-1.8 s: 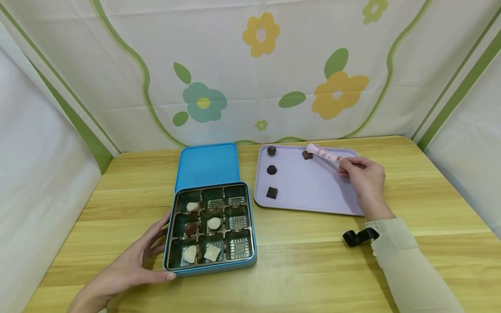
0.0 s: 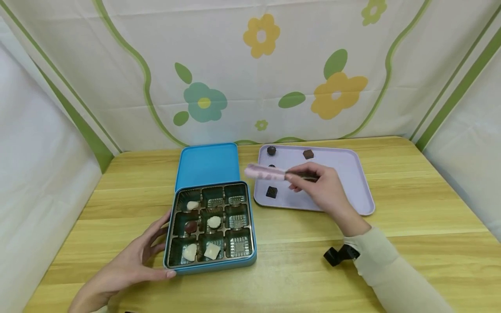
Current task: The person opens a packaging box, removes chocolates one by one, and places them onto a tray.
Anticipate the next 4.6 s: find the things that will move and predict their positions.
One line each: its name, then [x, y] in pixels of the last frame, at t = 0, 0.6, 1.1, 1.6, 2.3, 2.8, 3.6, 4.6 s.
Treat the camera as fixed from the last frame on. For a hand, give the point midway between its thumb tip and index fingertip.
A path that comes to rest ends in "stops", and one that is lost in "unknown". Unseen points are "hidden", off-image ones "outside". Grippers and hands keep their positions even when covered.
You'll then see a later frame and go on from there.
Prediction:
pink paw-tipped tongs: [279, 175] [248, 206] [226, 214] [234, 209] [243, 208] [245, 205] [266, 190] [333, 175]
round white chocolate: [214, 222] [214, 222] [213, 220] [211, 217] [214, 215] [214, 210] [234, 187] hidden
right hand: [289, 176] [257, 205] [225, 216] [239, 210] [250, 209] [254, 205] [276, 189] [343, 177]

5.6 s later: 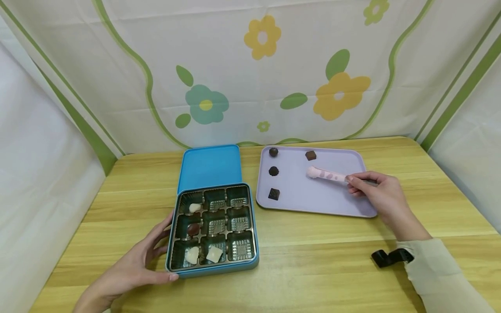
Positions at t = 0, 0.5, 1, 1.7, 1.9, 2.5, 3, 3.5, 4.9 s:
pink paw-tipped tongs: [340, 178] [345, 174] [345, 172] [292, 191] [276, 202] [247, 234] [227, 238] [224, 244] [246, 225]
square white chocolate: [214, 254] [214, 254] [214, 254] [214, 254] [214, 254] [214, 254] [214, 254] [211, 252] [215, 234]
right hand: [350, 178] [356, 174] [355, 173] [303, 193] [286, 203] [255, 234] [229, 240] [225, 244] [257, 222]

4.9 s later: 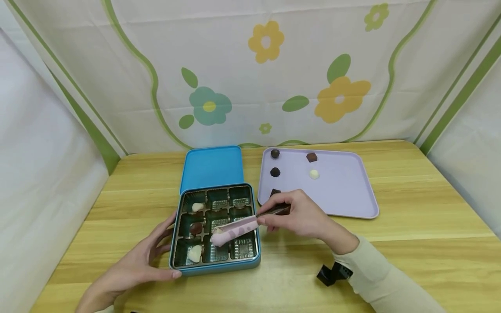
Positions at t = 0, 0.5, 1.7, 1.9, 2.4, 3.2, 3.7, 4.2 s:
pink paw-tipped tongs: [249, 223] [264, 208] [341, 197] [348, 196] [354, 196] [355, 191] [318, 183] hidden
square white chocolate: [218, 233] [229, 211] [307, 191] [313, 190] [316, 197] [316, 197] [316, 197] hidden
right hand: [259, 221] [275, 205] [351, 198] [357, 198] [364, 196] [367, 192] [329, 186] unknown

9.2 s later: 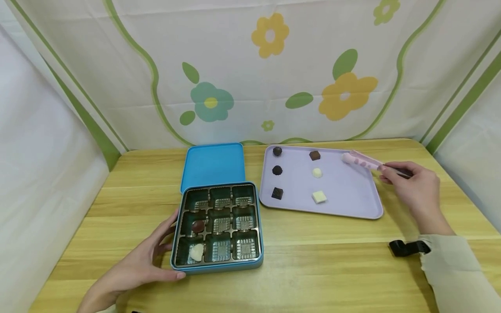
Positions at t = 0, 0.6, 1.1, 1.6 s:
pink paw-tipped tongs: [374, 165] [371, 160] [317, 170] [262, 189]
right hand: [386, 167] [381, 162] [328, 172] [277, 188]

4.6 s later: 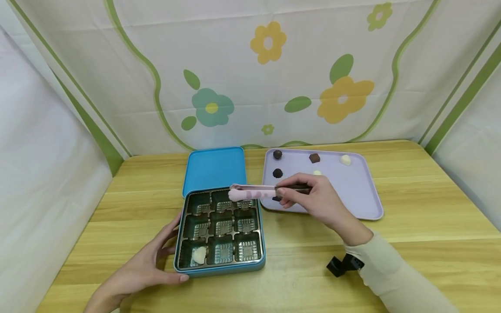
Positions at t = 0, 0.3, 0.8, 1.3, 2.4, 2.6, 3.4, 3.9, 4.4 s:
pink paw-tipped tongs: [268, 192] [292, 187] [322, 182] [338, 179] [379, 180] [377, 180] [377, 184] [384, 184] [378, 183]
round brown chocolate: [234, 189] [258, 182] [289, 174] [306, 169] [350, 179] [342, 185] [340, 179] [344, 176] [344, 175]
right hand: [279, 191] [302, 188] [332, 184] [348, 182] [391, 184] [390, 184] [391, 186] [398, 187] [392, 186]

